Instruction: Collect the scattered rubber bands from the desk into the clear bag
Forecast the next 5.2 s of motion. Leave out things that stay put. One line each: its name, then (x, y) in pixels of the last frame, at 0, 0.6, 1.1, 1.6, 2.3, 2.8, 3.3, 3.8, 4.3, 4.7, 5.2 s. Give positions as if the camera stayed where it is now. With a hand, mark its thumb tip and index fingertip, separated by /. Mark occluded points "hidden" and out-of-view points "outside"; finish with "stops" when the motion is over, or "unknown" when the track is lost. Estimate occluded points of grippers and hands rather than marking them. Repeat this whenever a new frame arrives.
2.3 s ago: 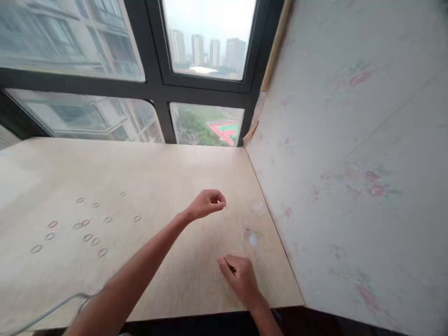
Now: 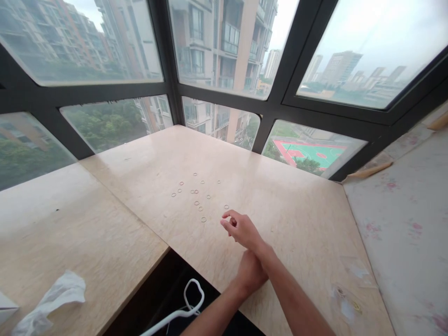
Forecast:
dark red rubber band: (197, 191) (198, 191) (206, 203) (241, 211) (345, 295) (354, 308) hidden hidden hidden hidden hidden
brown rubber band: (200, 208) (200, 208) (200, 208) (200, 208) (200, 208) (200, 208) (200, 208) (200, 208) (200, 212) (236, 224) (339, 292)
left hand: (270, 262)/(271, 264) (275, 258)/(271, 262) (273, 259)/(269, 263) (270, 259)/(268, 264) (275, 257)/(275, 260) (277, 257)/(275, 260) (264, 249)/(262, 251) (202, 209)/(201, 211) (200, 210)/(198, 214) (235, 225)/(234, 228) (337, 291)/(340, 298)
right hand: (224, 221)/(223, 221) (198, 194)/(196, 193) (207, 202)/(207, 201) (243, 212)/(243, 211) (348, 297)/(346, 300) (359, 315)/(351, 312) (321, 318)/(312, 310) (313, 324)/(307, 314) (312, 324)/(307, 313) (316, 322)/(307, 313) (324, 321)/(312, 312)

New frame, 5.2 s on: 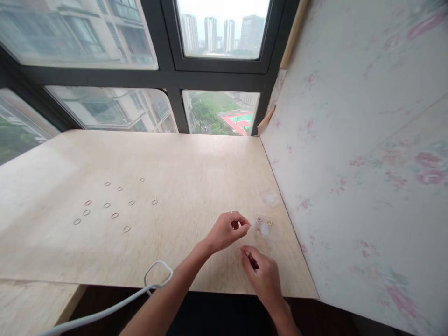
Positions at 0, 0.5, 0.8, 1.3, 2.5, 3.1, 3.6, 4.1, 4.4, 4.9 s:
brown rubber band: (250, 226) (259, 228) (260, 226) hidden hidden hidden hidden hidden hidden hidden
left hand: (246, 227)/(249, 230) (255, 229)/(259, 232) (257, 227)/(259, 231) (261, 229)/(259, 231) (257, 234)/(259, 237) (259, 237)/(259, 235) (273, 224)/(269, 224) (256, 215)/(256, 217) (217, 232)/(219, 233) (171, 275)/(169, 279)
right hand: (244, 253)/(240, 251) (247, 254)/(241, 255) (247, 254)/(241, 254) (247, 252)/(242, 252) (249, 251)/(243, 250) (249, 253)/(243, 251) (249, 252)/(242, 251) (248, 253)/(242, 252) (241, 252)/(239, 251) (136, 215)/(141, 216)

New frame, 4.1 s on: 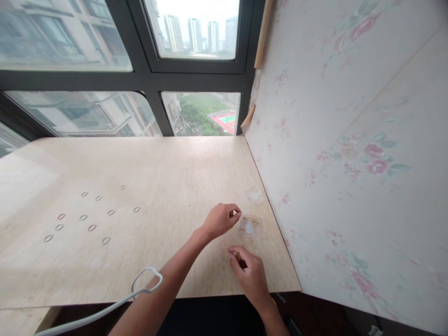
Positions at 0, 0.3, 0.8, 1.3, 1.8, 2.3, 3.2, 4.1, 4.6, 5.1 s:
red rubber band: (61, 217) (61, 217) (61, 217) (61, 217) (66, 222) (76, 216) (247, 230) hidden hidden hidden
left hand: (239, 214)/(241, 217) (201, 236)/(204, 236) (154, 285)/(152, 290) (158, 292)/(150, 294) (162, 285)/(152, 291) (155, 291)/(147, 294) (188, 251)/(192, 253) (125, 223)/(129, 220) (87, 231)/(90, 236) (86, 237)/(85, 239)
right hand: (232, 254)/(227, 253) (225, 254)/(224, 252) (112, 227)/(119, 226) (74, 220)/(73, 220) (62, 222)/(67, 222) (73, 220)/(77, 219) (249, 231)/(252, 233) (225, 256)/(228, 256) unknown

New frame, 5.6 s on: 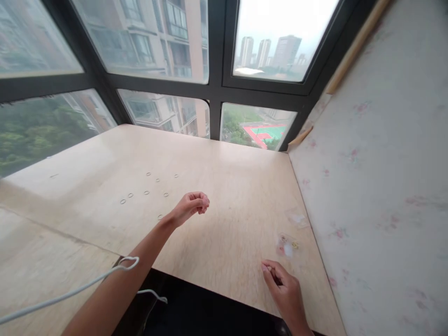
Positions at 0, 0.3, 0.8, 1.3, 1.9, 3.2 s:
dark red rubber band: (208, 204) (261, 226) (288, 247) hidden hidden hidden
dark rubber band: (185, 198) (185, 198) (185, 198) (185, 198) (185, 198) (221, 206)
left hand: (207, 204)/(205, 205) (263, 226)/(259, 225) (284, 246)/(290, 245) (255, 234)/(256, 234) (229, 237)/(228, 239) (227, 235)/(232, 232)
right hand: (264, 267)/(262, 268) (266, 265)/(262, 265) (268, 265)/(262, 266) (267, 266)/(262, 267) (206, 213)/(206, 215) (222, 208)/(222, 208)

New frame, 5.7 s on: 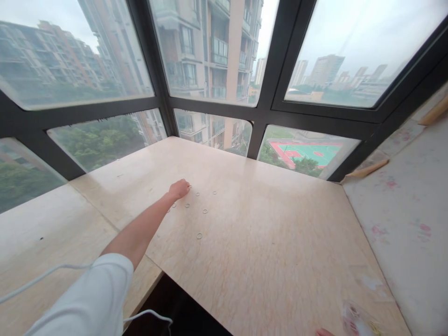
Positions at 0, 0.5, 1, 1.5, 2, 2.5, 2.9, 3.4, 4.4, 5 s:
dark brown rubber band: hidden (185, 193) (218, 196) (305, 237) (381, 311) hidden hidden hidden hidden hidden
dark green rubber band: (205, 211) (205, 211) (205, 211) (205, 211) (205, 211) (205, 211) (205, 211) (205, 211) (205, 214) (216, 224)
left hand: (189, 188)/(189, 190) (185, 196)/(184, 196) (217, 191)/(215, 194) (289, 228)/(286, 227) (351, 297)/(356, 301) (368, 324)/(377, 329) (323, 287)/(330, 290) (282, 274)/(289, 277) (271, 281)/(271, 286) (273, 287)/(271, 295)

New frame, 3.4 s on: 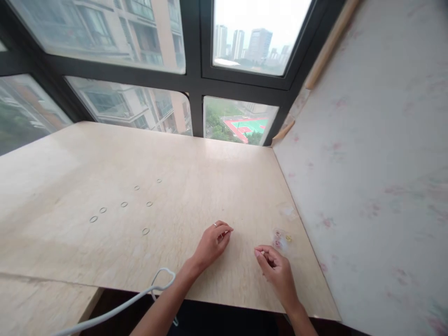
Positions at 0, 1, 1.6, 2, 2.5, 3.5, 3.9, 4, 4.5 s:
dark green rubber band: (149, 203) (150, 208) (164, 214) (193, 207) (251, 221) (306, 251) (303, 251) (298, 251) hidden
left hand: (229, 234)/(234, 233) (221, 243)/(220, 247) (224, 247)/(222, 254) (223, 244)/(220, 255) (223, 239)/(229, 239) stops
right hand: (256, 252)/(254, 254) (152, 208)/(152, 208) (165, 217)/(165, 218) (194, 210)/(196, 211) (252, 224)/(252, 226) (306, 250)/(305, 251) (302, 249)/(301, 251) (298, 250)/(298, 252) (292, 257)/(298, 265)

